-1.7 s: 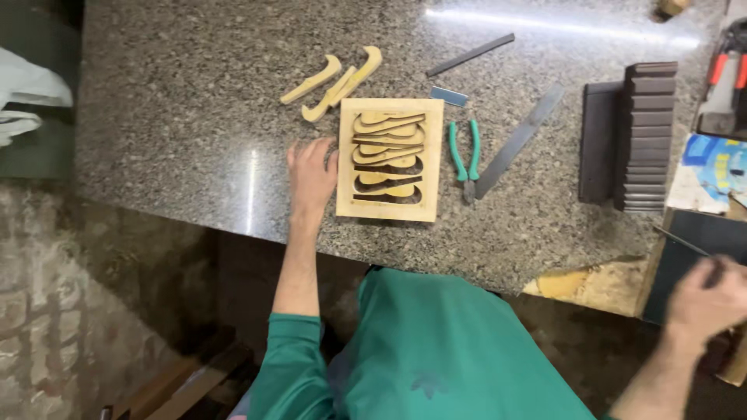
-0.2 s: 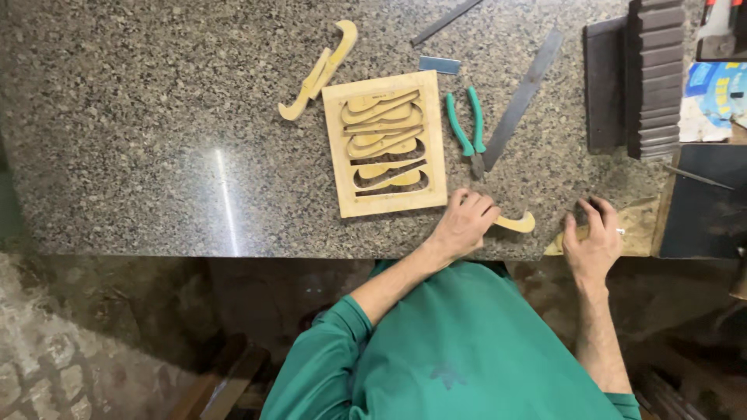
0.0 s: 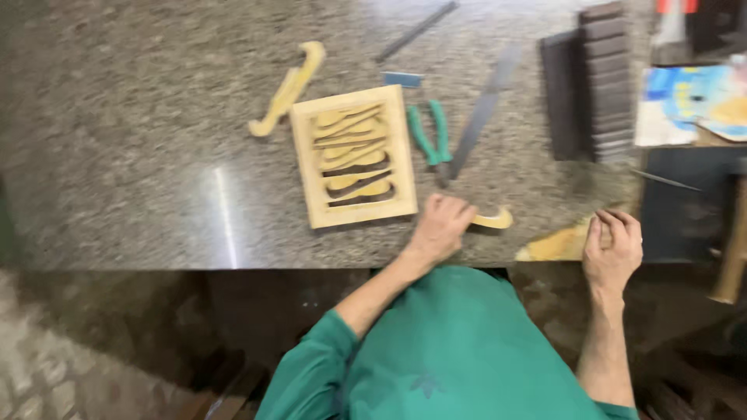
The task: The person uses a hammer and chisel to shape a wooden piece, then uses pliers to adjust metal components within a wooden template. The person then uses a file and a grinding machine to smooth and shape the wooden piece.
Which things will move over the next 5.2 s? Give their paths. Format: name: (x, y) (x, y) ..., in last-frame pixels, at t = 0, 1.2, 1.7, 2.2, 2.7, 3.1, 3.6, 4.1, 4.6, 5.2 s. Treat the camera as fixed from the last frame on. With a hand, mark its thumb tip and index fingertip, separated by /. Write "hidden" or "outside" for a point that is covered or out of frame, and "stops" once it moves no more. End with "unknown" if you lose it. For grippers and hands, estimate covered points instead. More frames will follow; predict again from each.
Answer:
hook-shaped wooden piece: (482, 219) (558, 227) (517, 225) (490, 200) (499, 195) (510, 183) (512, 207) (483, 214) (505, 206) (548, 213)
long blue steel strip: hidden outside outside (730, 153) (627, 245) (667, 257) (668, 251) (676, 254) (649, 261) (629, 266)
left hand: (458, 229)/(473, 211) (532, 228)/(540, 213) (500, 232)/(508, 209) (494, 211)/(485, 187) (484, 206)/(491, 169) (490, 195)/(526, 158) (496, 213)/(517, 186) (503, 194)/(497, 161) (504, 169)/(512, 143) (523, 178)/(524, 150)
right hand: (591, 221)/(598, 213) outside unknown

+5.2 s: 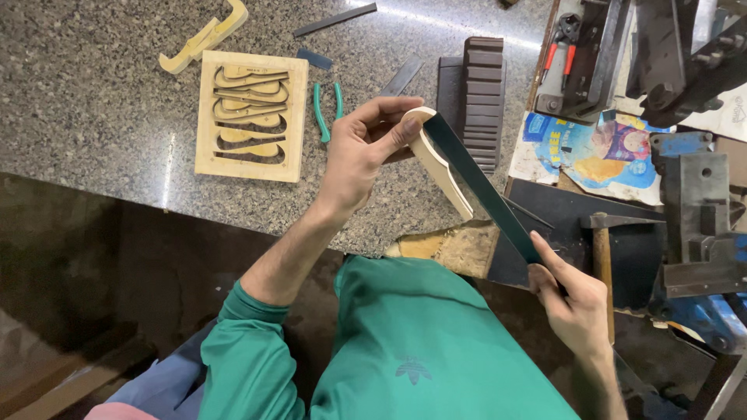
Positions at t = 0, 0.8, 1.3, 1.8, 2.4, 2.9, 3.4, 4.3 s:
hook-shaped wooden piece: (435, 163) (435, 154) (442, 155) (451, 159) (476, 196) (425, 195) (433, 206) (407, 196)
long blue steel strip: (528, 250) (530, 253) (533, 257) (530, 263) (542, 269) (533, 259) (525, 248) (483, 222)
left hand: (413, 125)/(422, 106) (420, 121)/(420, 99) (434, 120)/(434, 97) (464, 150)/(454, 102) (501, 186)/(494, 143) (444, 180)/(445, 154) (450, 206)/(467, 187) (431, 179)/(439, 165)
right hand: (537, 271)/(537, 234) (533, 273)/(535, 234) (535, 273)/(539, 235) (521, 276)/(533, 236) (519, 252)/(541, 223) (512, 247)/(527, 219) (474, 218)/(480, 193) (447, 193)/(458, 180)

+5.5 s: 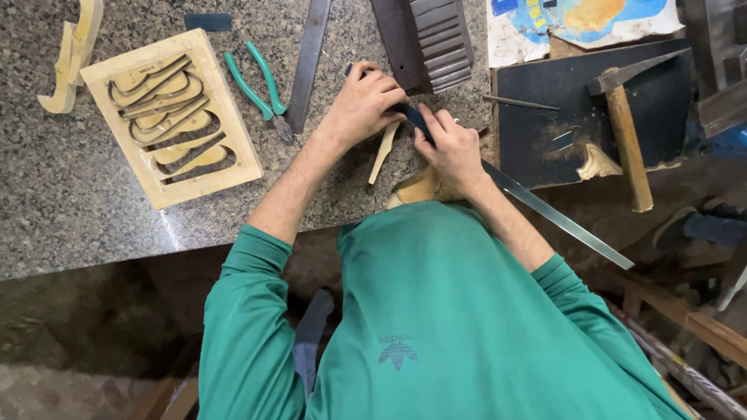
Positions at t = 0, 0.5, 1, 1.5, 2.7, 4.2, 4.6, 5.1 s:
hook-shaped wooden piece: (386, 144) (389, 141) (387, 140) (350, 169) (388, 126) (388, 126) (398, 149) (551, 148)
long blue steel strip: (486, 167) (495, 154) (492, 165) (528, 194) outside hidden hidden hidden
short blue steel strip piece: hidden hidden hidden hidden hidden (338, 107) (341, 169) (458, 153)
left hand: (401, 122)/(399, 101) (401, 117)/(401, 96) (401, 116)/(403, 96) (440, 151)/(457, 123) outside (328, 123)/(326, 112) (341, 171)/(326, 146) (458, 155)/(459, 130)
right hand: (415, 132)/(419, 104) (419, 126)/(422, 98) (417, 129)/(422, 103) (457, 168)/(467, 132) outside (530, 33)/outside (428, 148)/(408, 128) (553, 166)/(544, 164)

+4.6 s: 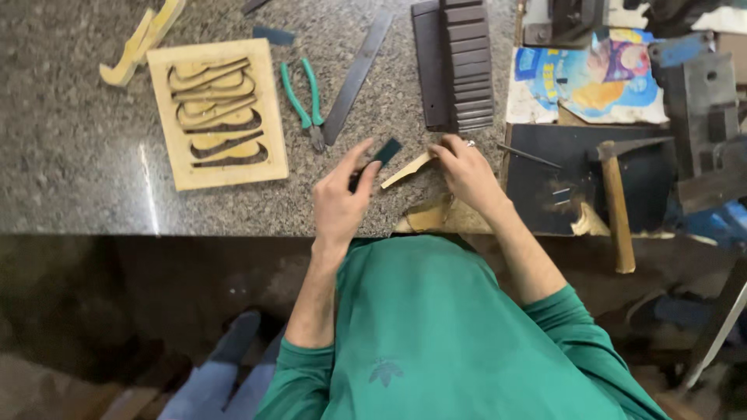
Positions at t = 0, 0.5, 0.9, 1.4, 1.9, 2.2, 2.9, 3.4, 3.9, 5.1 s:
hook-shaped wooden piece: (412, 167) (551, 191) (542, 167) (543, 161) (537, 168) (542, 167) (564, 178) (579, 180) (570, 180) (555, 173)
short blue steel strip piece: (376, 163) (487, 167) (576, 189) (541, 187) (545, 169) (550, 172) (563, 198) (568, 200) (568, 202) (562, 210)
left hand: (376, 165)/(366, 139) (485, 169)/(491, 147) (575, 197)/(576, 173) (540, 194)/(538, 175) (542, 180)/(545, 158) (547, 183)/(549, 166) (560, 204)/(562, 189) (560, 209)/(566, 193) (558, 209)/(567, 192) (564, 220)/(562, 201)
right hand: (447, 166)/(433, 144) (555, 204)/(546, 202) (562, 198)/(588, 173) (554, 201)/(559, 190) (544, 199)/(550, 195) (540, 207)/(556, 189) (572, 208)/(582, 193) (583, 209)/(595, 194) (586, 211)/(597, 193) (574, 203)/(569, 196)

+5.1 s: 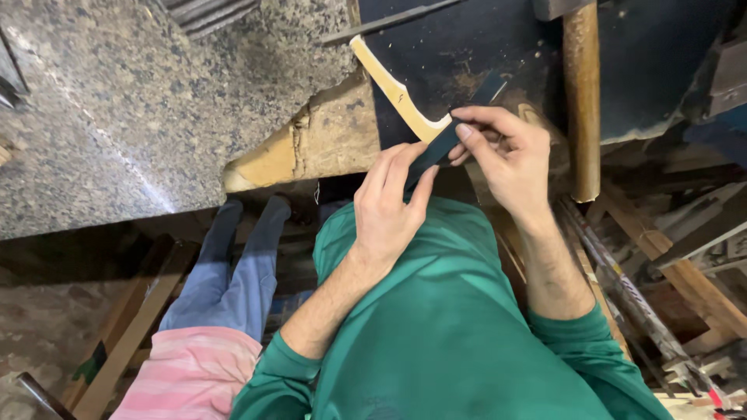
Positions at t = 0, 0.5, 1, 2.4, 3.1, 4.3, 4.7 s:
short blue steel strip piece: (433, 152) (436, 151) (438, 148) outside outside outside outside
silver lever of blue bending machine: hidden hidden hidden (694, 231) (700, 227) (704, 249) (735, 235)
left hand: (431, 173)/(420, 147) (435, 170)/(430, 139) (435, 169)/(437, 136) outside outside outside outside
right hand: (462, 129)/(457, 114) (457, 131)/(453, 120) (456, 132)/(450, 120) (701, 283)/(716, 286) (693, 277)/(707, 282) (692, 284)/(707, 281) (714, 258)/(741, 257)

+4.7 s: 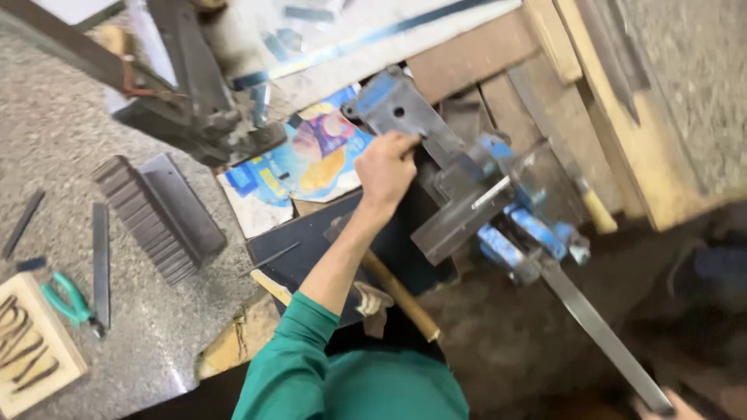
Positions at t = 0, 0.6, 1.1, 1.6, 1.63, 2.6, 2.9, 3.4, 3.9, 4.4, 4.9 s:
hook-shaped wooden piece: (273, 287) (273, 287) (273, 287) (273, 287) (273, 287) (273, 287) (253, 295) (260, 289) stops
short blue steel strip piece: (414, 144) (422, 146) (422, 139) (417, 131) (418, 132) (247, 257) (197, 293) (249, 286) (257, 284) stops
silver lever of blue bending machine: (605, 336) (594, 345) (595, 348) (581, 336) (576, 332) (542, 350) (542, 350) hidden hidden hidden hidden
left hand: (414, 145)/(423, 135) (416, 148)/(421, 140) (415, 146)/(422, 137) (399, 144)/(415, 133) (396, 146)/(415, 133) (233, 271)/(240, 256) (196, 295)/(197, 287) (238, 301)/(245, 286) (245, 299)/(252, 284) (245, 294)/(259, 282) (239, 294)/(255, 281)
right hand: (610, 363)/(639, 358) (584, 379)/(605, 369) (606, 388)/(624, 380) (598, 394)/(611, 384) (598, 394)/(610, 384) (277, 342)/(286, 311) (262, 316)/(259, 300) (277, 296)/(271, 271) (279, 295)/(274, 269) (277, 292)/(272, 269) (270, 297)/(272, 271)

